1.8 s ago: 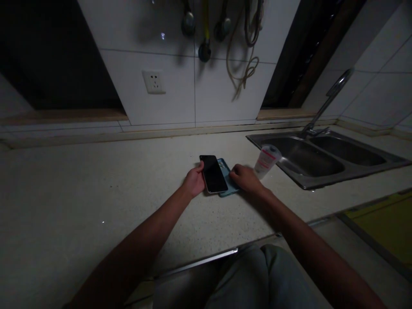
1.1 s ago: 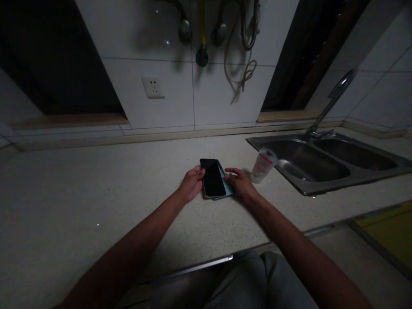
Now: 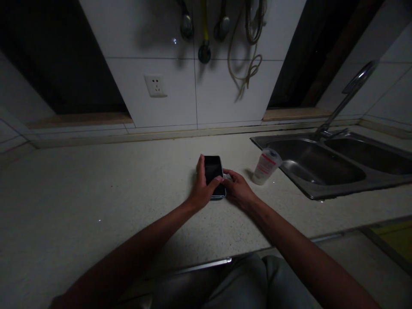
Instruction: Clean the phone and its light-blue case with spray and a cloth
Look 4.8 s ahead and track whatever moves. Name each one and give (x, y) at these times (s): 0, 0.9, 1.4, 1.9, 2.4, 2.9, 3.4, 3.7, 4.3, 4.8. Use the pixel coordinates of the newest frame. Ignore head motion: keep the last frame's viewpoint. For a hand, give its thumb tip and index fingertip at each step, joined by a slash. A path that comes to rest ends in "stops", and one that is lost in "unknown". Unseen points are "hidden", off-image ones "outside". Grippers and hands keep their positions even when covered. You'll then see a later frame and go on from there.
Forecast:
white smartphone with black screen: (214, 176) (206, 173) (205, 171) (207, 174) (209, 177) (206, 183) stops
light-blue phone case: (218, 180) (206, 176) (205, 174) (207, 176) (209, 179) (206, 184) stops
small white cloth wipe: (228, 177) (224, 181) (225, 179) (230, 180) (229, 181) (225, 187) (227, 181) (230, 186) stops
left hand: (220, 178)/(206, 156) (193, 160)/(197, 161) (192, 161)/(194, 161) (203, 166)/(202, 162) (204, 168)/(190, 157) (206, 173)/(195, 159) (204, 175)/(198, 160) (187, 171)/(191, 169) (192, 176)/(196, 181) (192, 176)/(196, 180)
right hand: (218, 179)/(218, 171) (212, 185)/(215, 177) (211, 191)/(218, 172) (218, 179)/(222, 184) (219, 180)/(227, 187) (213, 188)/(221, 196) (220, 180)/(225, 183) (231, 173)/(230, 169) (214, 193)/(222, 202) (213, 193)/(221, 202)

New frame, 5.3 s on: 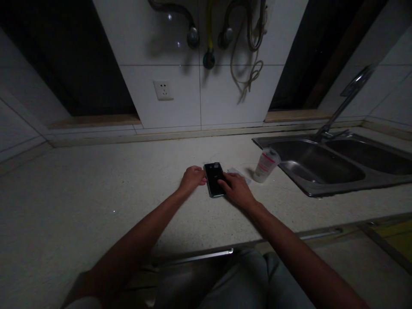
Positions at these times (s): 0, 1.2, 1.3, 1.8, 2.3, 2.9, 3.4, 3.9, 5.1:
white smartphone with black screen: (215, 179) (211, 183) (212, 184) (209, 181) (210, 182) (210, 182) (210, 181) (210, 181) (206, 176)
light-blue phone case: (215, 180) (211, 183) (212, 185) (209, 183) (210, 184) (210, 183) (210, 183) (210, 182) (206, 177)
left hand: (204, 173)/(204, 170) (209, 168)/(216, 168) (209, 167)/(218, 169) (200, 161)/(216, 167) (203, 162)/(217, 169) (198, 161)/(218, 169) (198, 160)/(217, 168) (198, 160)/(216, 167) (202, 163)/(200, 168)
right hand: (221, 180)/(219, 177) (228, 172)/(225, 165) (232, 168)/(229, 165) (220, 180)/(218, 176) (218, 182)/(216, 176) (217, 184)/(216, 176) (217, 184)/(216, 176) (218, 184)/(216, 175) (220, 178)/(219, 185)

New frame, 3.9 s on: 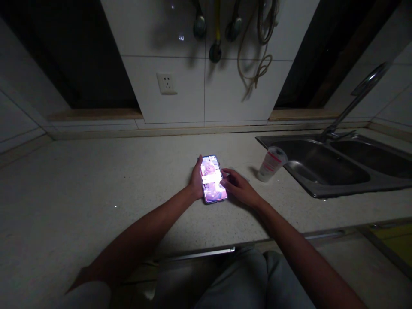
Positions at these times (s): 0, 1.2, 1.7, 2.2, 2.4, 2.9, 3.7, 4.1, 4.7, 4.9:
white smartphone with black screen: (213, 179) (209, 173) (210, 173) (213, 174) (217, 168) (217, 168) (215, 168) (213, 170) (214, 169) (212, 174)
light-blue phone case: (213, 180) (209, 175) (210, 175) (213, 175) (223, 167) (224, 166) (217, 164) (215, 165) (217, 166) (214, 169)
left hand: (202, 158)/(220, 165) (206, 160)/(203, 165) (209, 159)/(208, 165) (212, 158)/(206, 159) (226, 170)/(209, 157) (227, 177)/(212, 158) (222, 170)/(213, 162) (219, 169)/(211, 165) (219, 175)/(221, 172) (217, 180)/(221, 176)
right hand: (221, 182)/(220, 173) (224, 176)/(222, 183) (225, 178)/(222, 182) (221, 188)/(221, 186) (223, 183)/(227, 182) (221, 183)/(219, 176) stops

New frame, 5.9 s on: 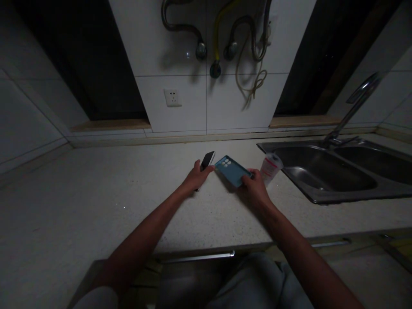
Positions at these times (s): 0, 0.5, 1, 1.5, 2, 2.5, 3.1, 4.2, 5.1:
white smartphone with black screen: (204, 167) (192, 171) (191, 173) (191, 175) (191, 175) (191, 177) stops
light-blue phone case: (232, 172) (219, 185) stops
left hand: (212, 167)/(203, 163) (203, 172)/(188, 162) (202, 174)/(189, 165) (202, 176)/(187, 165) (201, 176)/(189, 166) (202, 175)/(190, 168) (202, 170)/(194, 156) (191, 181)/(186, 177) (187, 187)/(185, 180)
right hand: (241, 176)/(246, 171) (232, 184)/(230, 181) (229, 190)/(229, 181) (230, 190)/(230, 183) (230, 189)/(230, 182) (231, 188)/(229, 181) (286, 174)/(292, 172) (275, 173)/(278, 170) (271, 173)/(272, 170)

